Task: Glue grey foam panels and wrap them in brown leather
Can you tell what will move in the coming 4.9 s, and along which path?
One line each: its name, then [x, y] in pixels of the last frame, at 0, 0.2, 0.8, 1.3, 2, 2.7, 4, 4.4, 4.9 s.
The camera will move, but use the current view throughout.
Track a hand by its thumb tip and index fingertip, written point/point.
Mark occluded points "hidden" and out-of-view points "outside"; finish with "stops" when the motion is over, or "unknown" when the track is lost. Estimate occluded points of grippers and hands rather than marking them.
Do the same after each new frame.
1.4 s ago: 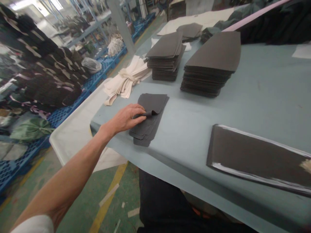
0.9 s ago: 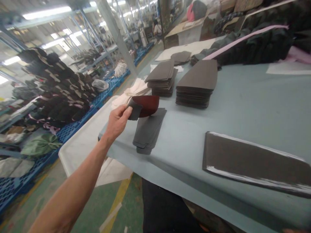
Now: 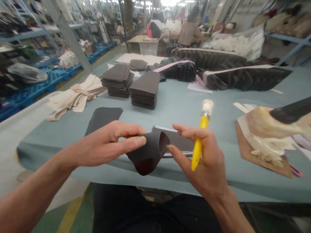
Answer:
brown leather piece: [148, 152] [159, 163] [220, 183] [210, 184] [191, 186] [179, 139] [181, 142] stops
yellow-handled glue brush: [203, 128] [196, 134] [283, 195] [251, 184] [243, 178] [220, 141] stops
left hand: [147, 141]/[147, 151] [165, 155]/[163, 164] [190, 232]/[202, 221] [173, 196]/[165, 204] [158, 178]/[161, 178] [157, 135]/[154, 137] [160, 140]/[150, 142] stops
right hand: [171, 144]/[182, 138] [174, 150]/[178, 143] [224, 182]/[244, 190] [221, 177]/[240, 186] [210, 177]/[228, 185] [201, 146]/[210, 146] [204, 146]/[212, 148] stops

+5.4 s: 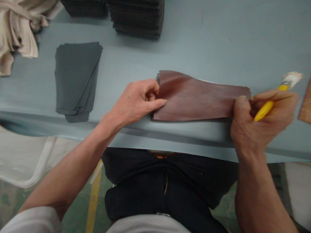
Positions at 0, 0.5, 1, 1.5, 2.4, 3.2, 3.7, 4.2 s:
brown leather piece: [199, 98] [199, 99] [199, 99] [199, 99] [192, 97] [189, 96] stops
yellow-handled glue brush: [278, 95] [278, 95] [277, 96] [278, 95] [274, 94] [279, 83] stops
left hand: [163, 104]/[155, 103] [162, 106]/[154, 104] [163, 106]/[156, 103] [162, 106]/[156, 103] [164, 104]/[155, 102] [160, 101]/[150, 100] [154, 100]/[144, 99] [151, 100]/[142, 98]
right hand: [236, 104]/[253, 103] [238, 103]/[253, 103] [239, 102]/[251, 103] [239, 103]/[251, 103] [243, 96]/[249, 99] [238, 97]/[248, 96] [240, 96]/[249, 95] [241, 95]/[249, 95]

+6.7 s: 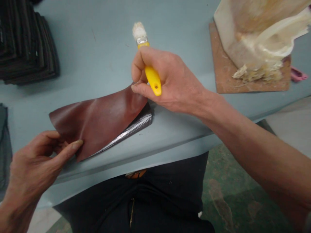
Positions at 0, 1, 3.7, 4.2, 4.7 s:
brown leather piece: [102, 121] [104, 120] [108, 120] stops
yellow-handled glue brush: [147, 58] [156, 69] [160, 78] stops
right hand: [136, 89]/[141, 82] [144, 95]/[149, 89] [151, 100]/[152, 96] [152, 101]/[152, 98] [153, 102]/[152, 98]

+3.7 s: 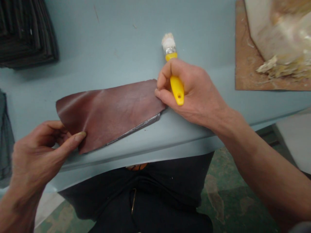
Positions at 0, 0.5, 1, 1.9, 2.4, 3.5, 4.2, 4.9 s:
brown leather piece: [112, 113] [112, 113] [112, 113] [113, 115] [114, 116] [109, 117] [106, 118] [109, 117]
yellow-handled glue brush: [173, 68] [173, 68] [173, 68] [174, 65] [180, 63] [131, 76] [111, 76] [121, 88]
right hand: [159, 93]/[162, 89] [161, 95]/[161, 90] [161, 96]/[161, 91] [159, 98]/[162, 94] [160, 98]/[164, 90] [119, 126]/[128, 112] [109, 132]/[114, 117] [113, 132]/[118, 119]

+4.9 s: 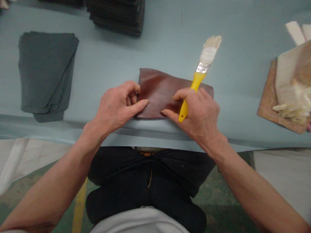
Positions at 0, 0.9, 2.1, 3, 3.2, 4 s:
brown leather piece: [169, 95] [168, 96] [174, 89] [173, 88] [173, 86] [170, 92]
yellow-handled glue brush: [199, 77] [198, 78] [198, 85] [191, 90] [192, 90] [190, 92]
left hand: [146, 103]/[139, 100] [143, 107]/[141, 96] [168, 132]/[169, 103] [171, 132]/[173, 103] [171, 126]/[169, 98] [162, 91]/[159, 71]
right hand: [163, 108]/[173, 100] [164, 108]/[174, 99] [170, 104]/[174, 102] [170, 108]/[168, 106] [166, 107]/[169, 105] [165, 108]/[170, 108]

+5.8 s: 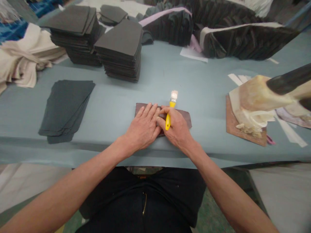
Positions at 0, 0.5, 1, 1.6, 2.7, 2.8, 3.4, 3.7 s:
brown leather piece: [162, 111] [163, 115] [165, 118] [166, 118] [163, 112] [163, 113] [166, 120] [166, 120]
yellow-handled glue brush: [172, 108] [181, 106] [185, 108] [185, 111] [171, 102] [174, 102] [195, 104] [184, 108]
right hand: [158, 117]/[159, 116] [163, 116]/[167, 109] [168, 117]/[173, 109] [166, 123]/[173, 112] [155, 113]/[162, 97] [159, 113]/[166, 98] [175, 115]/[184, 100] [175, 115]/[174, 106]

